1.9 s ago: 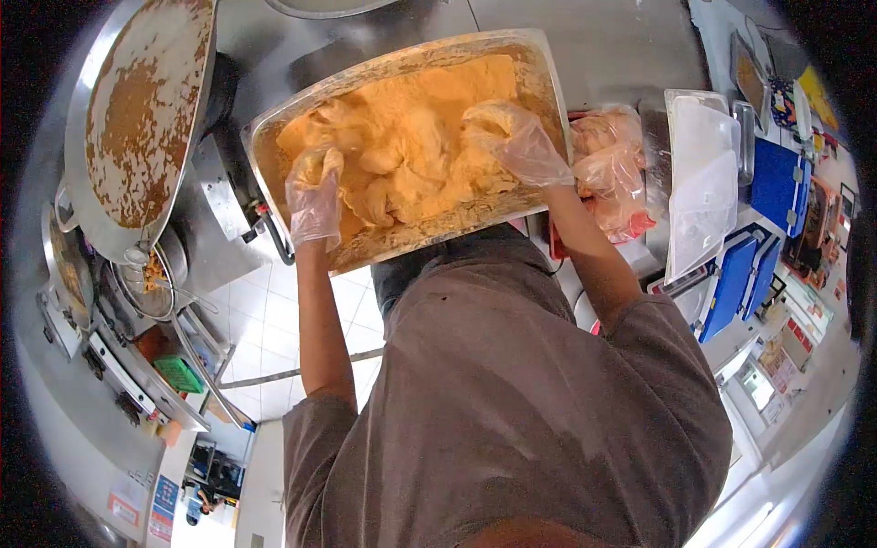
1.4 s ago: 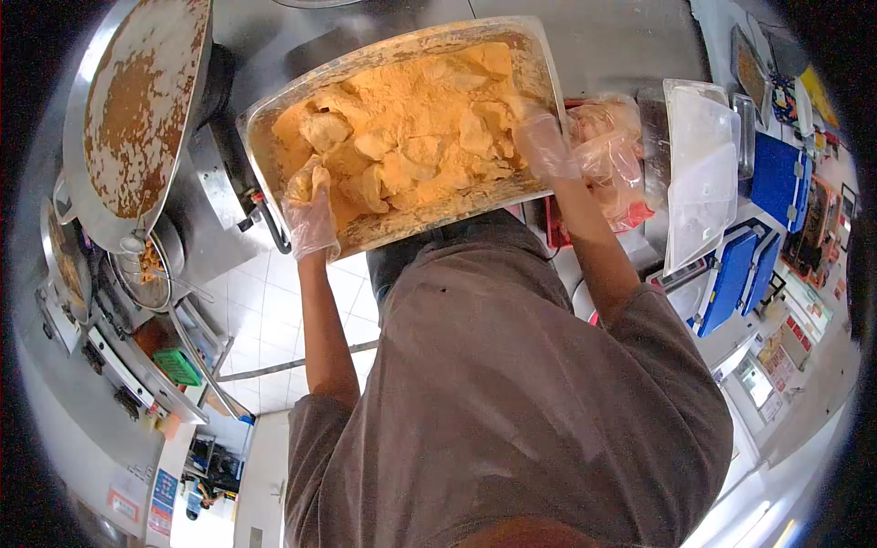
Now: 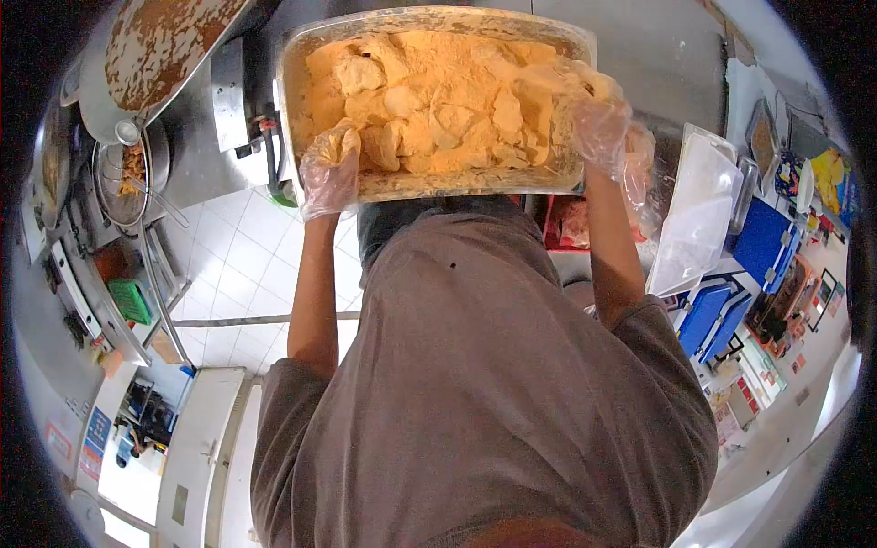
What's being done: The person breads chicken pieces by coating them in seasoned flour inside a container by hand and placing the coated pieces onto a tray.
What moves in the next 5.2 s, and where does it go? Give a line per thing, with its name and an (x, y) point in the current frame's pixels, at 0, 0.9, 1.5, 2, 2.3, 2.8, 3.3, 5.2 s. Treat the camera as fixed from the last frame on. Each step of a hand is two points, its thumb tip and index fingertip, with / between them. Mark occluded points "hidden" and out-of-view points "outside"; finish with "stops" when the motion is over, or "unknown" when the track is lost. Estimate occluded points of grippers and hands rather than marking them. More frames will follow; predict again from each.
left hand: (352, 141)/(349, 130) (351, 138)/(348, 129) (352, 138)/(345, 129) (351, 138)/(346, 129) (351, 139)/(347, 130) (351, 137)/(347, 129) (350, 135)/(348, 128) (451, 75)/(461, 69)
right hand: (577, 88)/(585, 74) (582, 88)/(583, 78) (581, 89)/(583, 75) (585, 96)/(590, 86) (593, 99)/(592, 88) (581, 96)/(583, 82) (579, 98)/(582, 80) (465, 109)/(453, 90)

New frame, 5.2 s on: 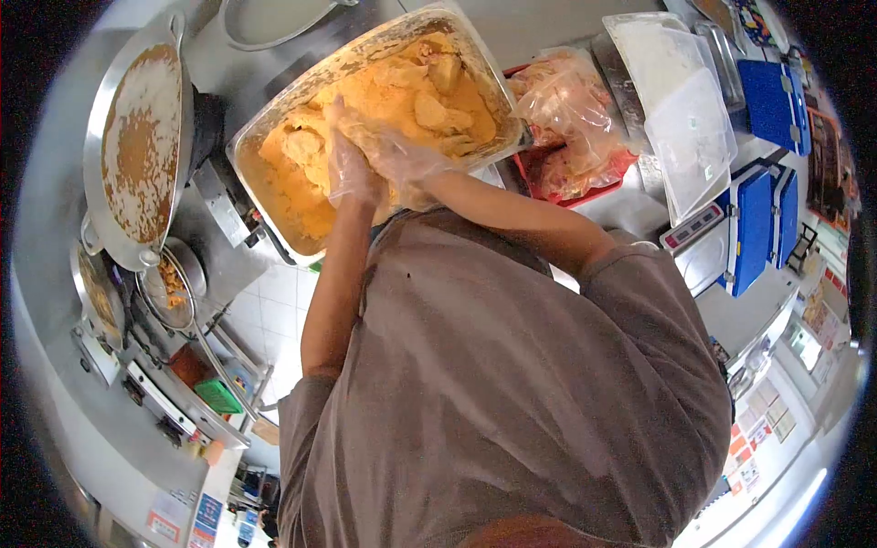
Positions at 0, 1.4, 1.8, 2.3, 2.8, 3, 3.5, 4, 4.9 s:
left hand: (337, 115)/(351, 103) (353, 87)/(369, 76) (337, 84)/(355, 76) (330, 89)/(374, 82) (327, 95)/(364, 88) (347, 89)/(383, 83) (352, 97)/(385, 88) (367, 129)/(368, 106) (271, 116)/(341, 80)
right hand: (346, 137)/(342, 126) (342, 102)/(334, 91) (339, 102)/(332, 90) (338, 107)/(333, 94) (335, 116)/(331, 101) (341, 113)/(337, 97) (336, 146)/(334, 108) (336, 153)/(321, 112) (433, 81)/(435, 51)

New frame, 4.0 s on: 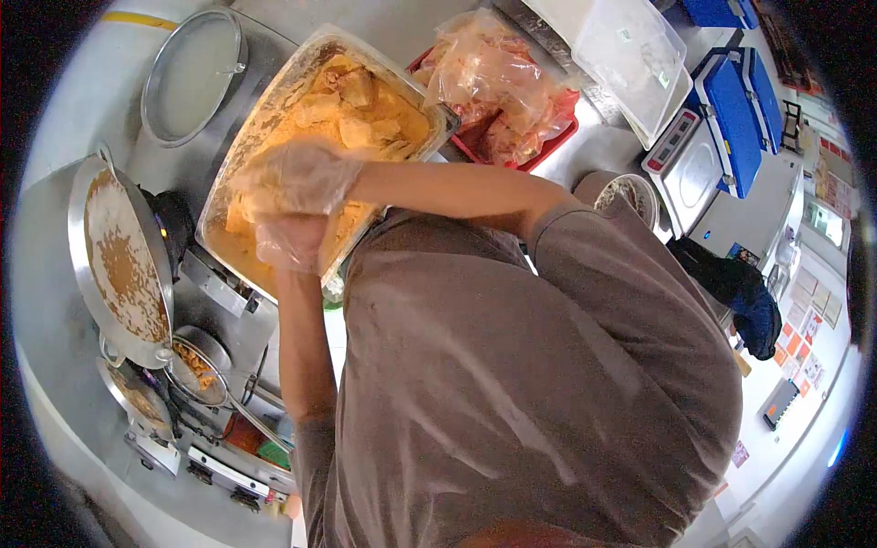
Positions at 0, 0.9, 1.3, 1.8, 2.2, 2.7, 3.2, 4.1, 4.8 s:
plastic bag of raw chicken: (497, 85) (497, 85) (487, 81) (498, 95) (497, 95) (498, 97) (496, 95) (503, 106) (507, 104)
left hand: (288, 182)/(286, 159) (200, 211)/(247, 150) (242, 261)/(249, 240) (249, 274)/(254, 255) (250, 283)/(256, 262) (248, 287)/(254, 265) (253, 302)/(258, 277) (247, 271)/(253, 248) (252, 292)/(262, 268)
right hand: (266, 218)/(242, 186) (322, 115)/(313, 86) (508, 95)/(508, 57) (547, 105)/(531, 84) (531, 154)/(511, 144) (455, 69)/(422, 52) (457, 62)/(435, 45) (489, 69)/(464, 48) (518, 63)/(491, 60)

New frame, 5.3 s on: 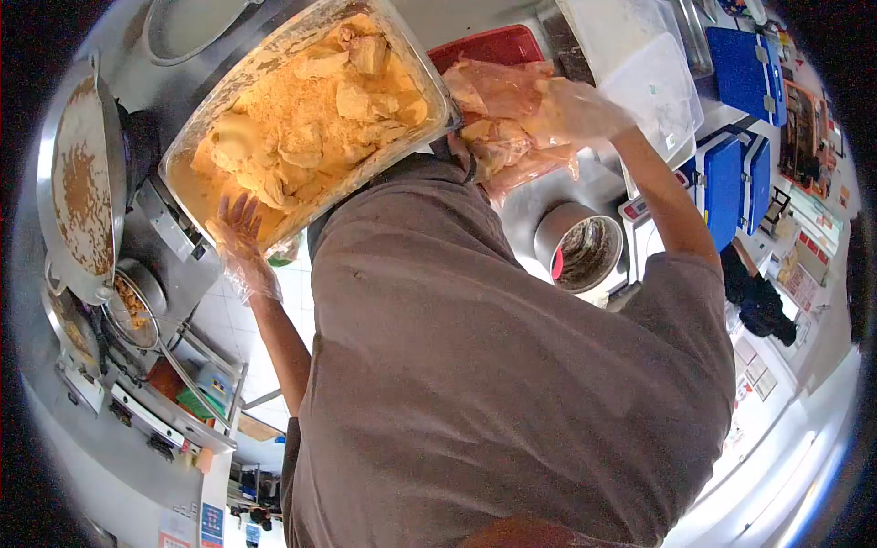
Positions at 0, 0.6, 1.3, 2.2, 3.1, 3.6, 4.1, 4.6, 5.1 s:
breaded chicken piece: (367, 53) (367, 53) (367, 53) (367, 53) (367, 53) (367, 56) (381, 67) (502, 44) (502, 51)
left hand: (215, 222)/(226, 197) (211, 240)/(222, 213) (212, 241)/(224, 215) (222, 218)/(232, 196) (238, 221)/(229, 208) (245, 224)/(240, 214) (257, 224)/(251, 226) (255, 221)/(245, 218) (257, 223)/(250, 226)
right hand: (537, 124)/(538, 101) (516, 79)/(503, 63) (504, 125)/(498, 119) (492, 133)/(490, 119) (381, 56)/(387, 49) (366, 57)/(363, 51) (405, 48)/(398, 32) (518, 35)/(512, 28) (522, 44)/(522, 45)

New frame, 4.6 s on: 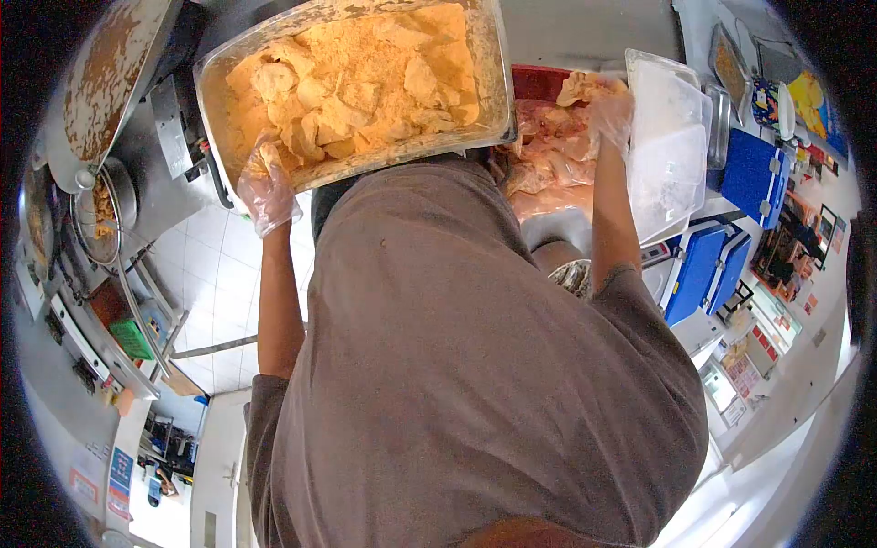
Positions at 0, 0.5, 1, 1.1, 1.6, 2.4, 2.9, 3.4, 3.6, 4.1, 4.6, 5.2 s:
breaded chicken piece: (397, 32) (397, 32) (397, 32) (397, 32) (397, 32) (413, 32) (466, 43) (548, 89) (535, 91) stops
breaded chicken piece: (421, 79) (421, 79) (421, 79) (421, 79) (421, 79) (421, 79) (421, 79) (421, 79) (421, 79) (421, 79) (437, 66) (573, 72)
right hand: (591, 86)/(588, 77) (583, 92)/(581, 93) (579, 96)/(581, 97) (577, 90)/(577, 90) (441, 25)/(447, 24) (430, 41)/(427, 24) (467, 57)/(471, 33) (565, 86)/(559, 77) (547, 93)/(545, 91) (536, 54)/(533, 44) (442, 65)/(434, 42) (572, 81)/(563, 51)

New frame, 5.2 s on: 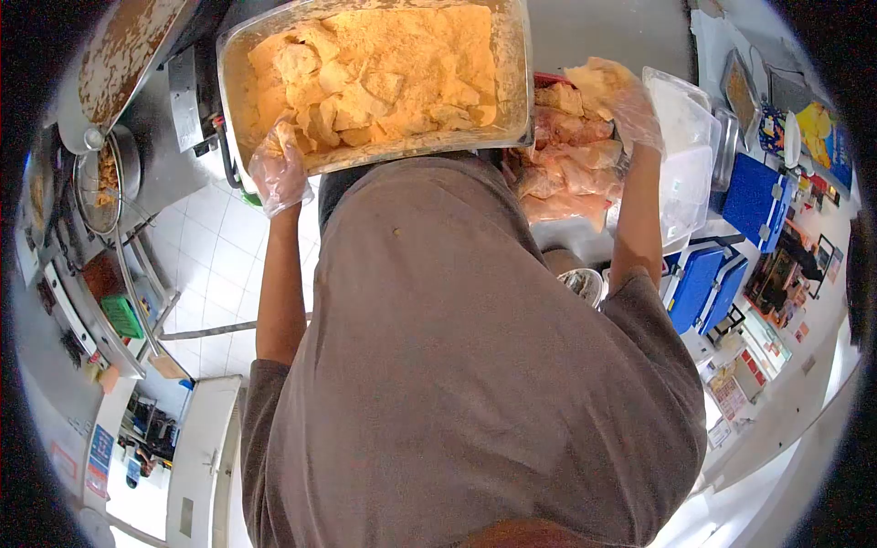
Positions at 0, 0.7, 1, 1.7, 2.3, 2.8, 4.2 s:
breaded chicken piece: (593, 84) (559, 101) (546, 99) hidden hidden hidden hidden
breaded chicken piece: (459, 90) (459, 90) (459, 90) (489, 86) (558, 84) (585, 103) (575, 104)
left hand: (292, 139)/(283, 139) (292, 130)/(287, 132) (286, 137)/(278, 136) (288, 137)/(285, 136) (287, 134)/(282, 129) (290, 129)/(285, 131) (286, 126)/(303, 90)
right hand: (592, 92)/(586, 63) (537, 84)/(535, 79) (544, 63)/(542, 46) (502, 82)/(506, 75) (588, 88)/(581, 82) (589, 121)/(588, 109) (612, 244)/(616, 237)

